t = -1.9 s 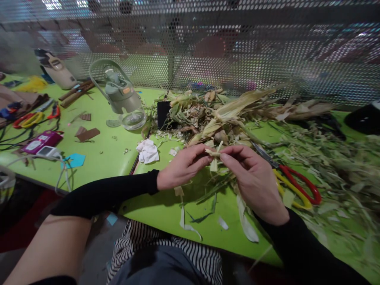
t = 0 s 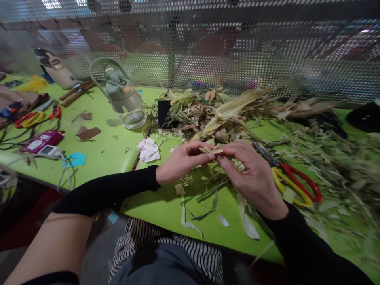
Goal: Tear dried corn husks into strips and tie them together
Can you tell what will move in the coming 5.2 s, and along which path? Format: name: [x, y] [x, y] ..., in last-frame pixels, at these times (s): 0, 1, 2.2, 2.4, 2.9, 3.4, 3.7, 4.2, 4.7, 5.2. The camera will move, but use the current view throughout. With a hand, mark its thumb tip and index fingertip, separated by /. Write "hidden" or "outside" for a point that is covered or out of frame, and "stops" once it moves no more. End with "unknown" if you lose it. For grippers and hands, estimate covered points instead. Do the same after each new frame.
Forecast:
pale corn husk strip: [213, 152] [212, 156] [213, 158] [211, 158] [204, 146] [209, 147] [209, 146] [208, 149] [210, 150] [208, 152]
left hand: [218, 156]/[216, 153] [220, 156]/[211, 153] [219, 159]/[211, 157] [216, 160]/[212, 159] [204, 138]/[196, 139] [210, 146]/[202, 147] [210, 147]/[202, 147] [213, 151]/[204, 152] [212, 150]/[207, 152] [211, 154]/[203, 153]
right hand: [217, 155]/[212, 156] [215, 151]/[215, 157] [215, 151]/[216, 155] [212, 152]/[213, 156] [207, 151]/[207, 153] [211, 149]/[211, 153] [211, 151]/[211, 153] [205, 155]/[208, 156] [204, 155]/[206, 155] [203, 158]/[204, 159]

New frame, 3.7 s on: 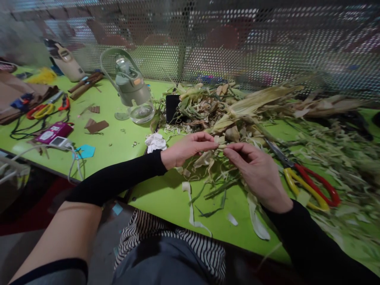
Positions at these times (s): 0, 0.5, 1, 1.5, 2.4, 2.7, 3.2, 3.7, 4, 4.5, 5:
pale corn husk strip: [220, 144] [220, 147] [222, 147] [219, 149] [222, 149] [223, 151] [225, 151] [226, 150] [223, 152] stops
left hand: [221, 144]/[214, 144] [225, 149]/[215, 150] [225, 148]/[218, 150] [223, 152]/[214, 150] [228, 147]/[217, 147] [221, 153]/[217, 155] [227, 152]/[222, 147] [227, 154]/[219, 154] [222, 156]/[216, 158] [228, 152]/[216, 156] [219, 151]/[215, 155]
right hand: [223, 148]/[222, 151] [217, 152]/[218, 154] [215, 153]/[217, 153] [214, 155]/[214, 157] [221, 155]/[225, 161] [214, 153]/[217, 150] [221, 153]/[222, 155] [227, 146]/[226, 148] [224, 149]/[225, 151] [223, 150]/[222, 146] [222, 152]/[225, 156]

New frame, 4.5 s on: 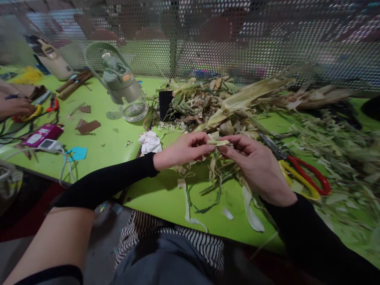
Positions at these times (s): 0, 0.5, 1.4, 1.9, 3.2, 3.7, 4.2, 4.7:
left hand: [221, 146]/[210, 151] [213, 146]/[209, 150] [215, 149]/[212, 151] [223, 146]/[221, 140] [223, 148]/[220, 143] [221, 145]/[215, 149] [219, 147]/[215, 152] [222, 147]/[217, 151]
right hand: [216, 145]/[216, 141] [216, 147]/[219, 151] [218, 147]/[214, 142] [223, 143]/[225, 142] [221, 146]/[218, 148] [221, 147]/[217, 147] [223, 149]/[220, 149] [225, 152]/[217, 149]

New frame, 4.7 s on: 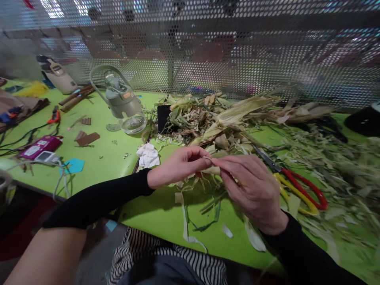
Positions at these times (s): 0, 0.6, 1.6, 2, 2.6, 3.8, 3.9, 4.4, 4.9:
left hand: [216, 161]/[212, 164] [215, 163]/[211, 163] [218, 163]/[210, 165] [214, 162]/[209, 165] [219, 164]/[212, 166] [217, 164]/[208, 170] [217, 164]/[210, 170] [213, 164]/[209, 166] [223, 164]/[206, 170]

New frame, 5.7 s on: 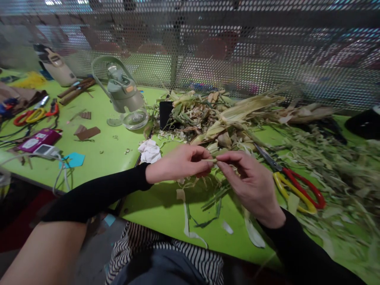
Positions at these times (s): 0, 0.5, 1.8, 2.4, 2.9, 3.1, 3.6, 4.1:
pale corn husk strip: [214, 161] [215, 162] [215, 161] [208, 150] [212, 160] [210, 158] stops
left hand: [216, 164]/[210, 170] [222, 164]/[209, 167] [215, 158]/[205, 163] [203, 156]/[195, 163] [215, 161]/[217, 157] [217, 159]/[210, 156] [213, 158]/[208, 158] [211, 162]/[209, 159]
right hand: [219, 161]/[216, 159] [216, 162]/[215, 158] [219, 161]/[217, 161] [219, 152]/[220, 153] [213, 160]/[212, 161] stops

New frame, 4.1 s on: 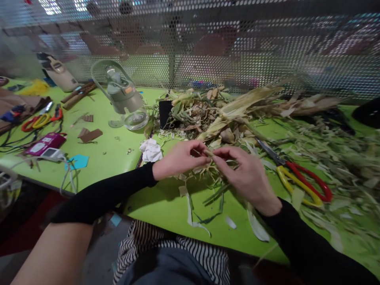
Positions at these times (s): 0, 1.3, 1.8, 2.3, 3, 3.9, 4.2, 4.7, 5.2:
pale corn husk strip: [210, 154] [211, 159] [210, 145] [206, 120] [203, 125] [203, 129] [211, 137] [216, 161] [214, 164]
large scissors with red and yellow handles: [284, 166] [284, 166] [283, 166] [260, 160] [225, 151] [257, 137] [264, 154] stops
left hand: [212, 158]/[209, 155] [211, 160]/[207, 161] [210, 143]/[206, 145] [203, 117]/[201, 119] [200, 124]/[199, 126] [204, 126]/[200, 129] [213, 140]/[209, 144] [216, 164]/[211, 167] [216, 166]/[210, 172]
right hand: [212, 156]/[210, 155] [216, 158]/[218, 166] [299, 181]/[306, 182] unknown

